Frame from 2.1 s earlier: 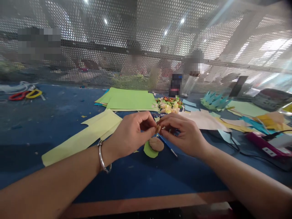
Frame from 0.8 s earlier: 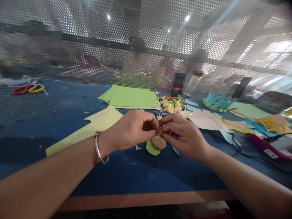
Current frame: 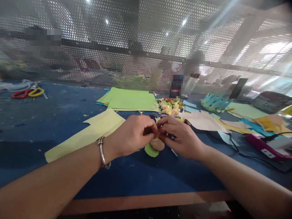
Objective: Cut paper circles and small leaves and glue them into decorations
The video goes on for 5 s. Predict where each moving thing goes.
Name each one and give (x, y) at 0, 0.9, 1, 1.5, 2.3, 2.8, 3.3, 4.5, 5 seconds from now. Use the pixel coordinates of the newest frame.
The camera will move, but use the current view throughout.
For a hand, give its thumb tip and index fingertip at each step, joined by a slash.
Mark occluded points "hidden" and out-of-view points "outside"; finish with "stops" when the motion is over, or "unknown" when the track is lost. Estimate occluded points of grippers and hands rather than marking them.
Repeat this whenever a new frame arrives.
small peach paper flower: (158, 133) (137, 104) (137, 103) (136, 103) (139, 106) (141, 109) (141, 108) (143, 110) (142, 110)
blue hot glue gun: hidden (167, 119) (167, 119) (164, 114) (185, 92) (183, 96) (180, 101) (174, 106) (174, 106)
left hand: (153, 135)/(156, 137) (138, 104)/(135, 105) (138, 105)/(135, 106) (137, 103)/(133, 104) (140, 110)/(137, 107) (143, 112)/(139, 110) (144, 111)/(139, 110) (146, 113)/(140, 112) (145, 113)/(140, 112)
right hand: (161, 135)/(161, 140) (170, 125)/(174, 126) (169, 126)/(174, 126) (170, 121)/(172, 119) (181, 110)/(184, 110) (179, 114)/(175, 110) (175, 118)/(182, 122) (174, 123)/(180, 131) (173, 123)/(179, 129)

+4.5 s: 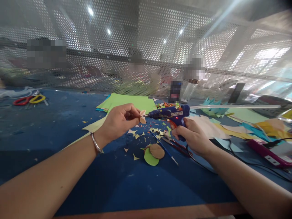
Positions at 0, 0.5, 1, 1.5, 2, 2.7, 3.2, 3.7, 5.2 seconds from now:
small peach paper flower: (142, 117) (142, 117) (141, 117) (132, 102) (136, 106) (136, 107) (137, 108) (144, 116) (148, 120)
blue hot glue gun: (173, 114) (173, 114) (173, 113) (167, 117) (164, 125) (167, 127) stops
left hand: (145, 120)/(139, 119) (145, 120)/(140, 119) (145, 119)/(139, 118) (135, 105)/(129, 104) (136, 109)/(132, 107) (135, 110)/(133, 108) (138, 112)/(135, 110) (145, 117)/(141, 118) (152, 123)/(144, 121)
right hand: (173, 130)/(180, 139) (173, 130)/(179, 137) (172, 130)/(180, 138) (166, 125)/(172, 129) (167, 127)/(173, 131) (139, 137)/(137, 139) (145, 131)/(143, 132) (155, 117)/(155, 117) (152, 119)/(152, 119)

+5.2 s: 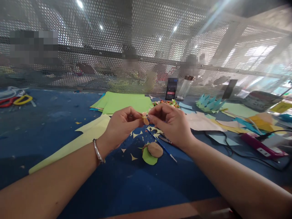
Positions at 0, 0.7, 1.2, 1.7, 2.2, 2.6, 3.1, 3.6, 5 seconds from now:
small peach paper flower: (146, 119) (144, 119) (144, 122) (143, 121) (142, 118) (141, 119) (174, 105) (165, 109) hidden
pale yellow paper sheet: (94, 125) (94, 125) (94, 125) (94, 125) (94, 125) (94, 125) (94, 125) (94, 125) (103, 134)
left hand: (149, 121)/(140, 119) (147, 121)/(140, 120) (144, 122)/(141, 123) (142, 121)/(139, 122) (141, 119)/(137, 120) (139, 120)/(136, 122) (134, 115)/(133, 114) (140, 129)/(144, 130) (115, 130)/(116, 120)
right hand: (149, 117)/(150, 117) (146, 119)/(147, 118) (147, 120)/(146, 120) (146, 120)/(146, 117) (145, 122)/(147, 124) (145, 122)/(146, 125) (171, 102)/(173, 107) (165, 108)/(168, 112) (162, 138)/(165, 142)

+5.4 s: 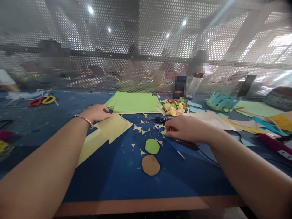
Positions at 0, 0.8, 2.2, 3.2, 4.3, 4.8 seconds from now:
green paper circle: (152, 147) (152, 147) (152, 147) (152, 147) (150, 132) (151, 135)
pale yellow paper sheet: (111, 125) (142, 96) (128, 93) (87, 75) (124, 89) (124, 89)
right hand: (168, 133)/(172, 135) (161, 111)/(164, 113) (159, 144)/(158, 142) (166, 137)/(166, 133) (151, 137)/(152, 133) (154, 128)/(155, 131)

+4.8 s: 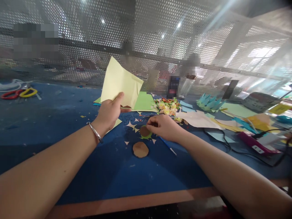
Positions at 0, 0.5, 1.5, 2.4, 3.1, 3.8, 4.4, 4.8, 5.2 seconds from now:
pale yellow paper sheet: (120, 86) (126, 90) (138, 97) (136, 93) (137, 91) (137, 91) (138, 91) (136, 85) (138, 91)
small brown cardboard circle: (145, 131) (145, 130) (146, 117) (142, 113) (144, 111) (144, 111) (145, 113) (143, 107) (147, 111)
right hand: (148, 126)/(149, 130) (147, 134)/(147, 132) (149, 120)/(146, 116) (152, 113)/(152, 111) (149, 111)/(151, 116) (151, 113)/(154, 112) (148, 118)/(147, 111) (149, 112)/(152, 114) (150, 110)/(156, 117)

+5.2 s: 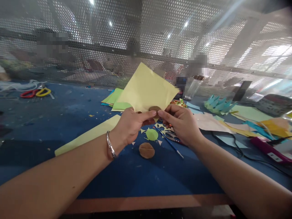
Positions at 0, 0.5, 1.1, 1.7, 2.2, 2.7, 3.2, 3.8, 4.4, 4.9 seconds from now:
pale yellow paper sheet: (146, 91) (137, 90) (140, 91) (136, 92) (138, 94) (138, 95) (139, 95) (141, 87) (147, 84) (148, 87)
small brown cardboard circle: (155, 112) (147, 108) (151, 107) (150, 105) (152, 106) (153, 106) (153, 105) (152, 105) (151, 104) (150, 107)
dark red-handled scissors: (172, 137) (172, 136) (164, 120) (160, 107) (161, 104) (160, 103) (160, 102) (161, 103) (160, 105) (160, 105)
left hand: (162, 113)/(158, 108) (152, 107)/(148, 107) (155, 107)/(154, 106) (153, 103)/(153, 103) (154, 104)/(155, 104) (155, 104)/(153, 104) (156, 103)/(153, 103) (156, 104)/(151, 102) (156, 103)/(144, 89) (153, 104)/(145, 92)
right hand: (158, 111)/(163, 118) (181, 140)/(181, 142) (166, 120)/(167, 122) (162, 110)/(161, 109) (163, 106)/(159, 109) (162, 107)/(159, 110) (163, 106)/(160, 110) (165, 107)/(161, 111) (163, 108)/(161, 113) (163, 110)/(161, 116)

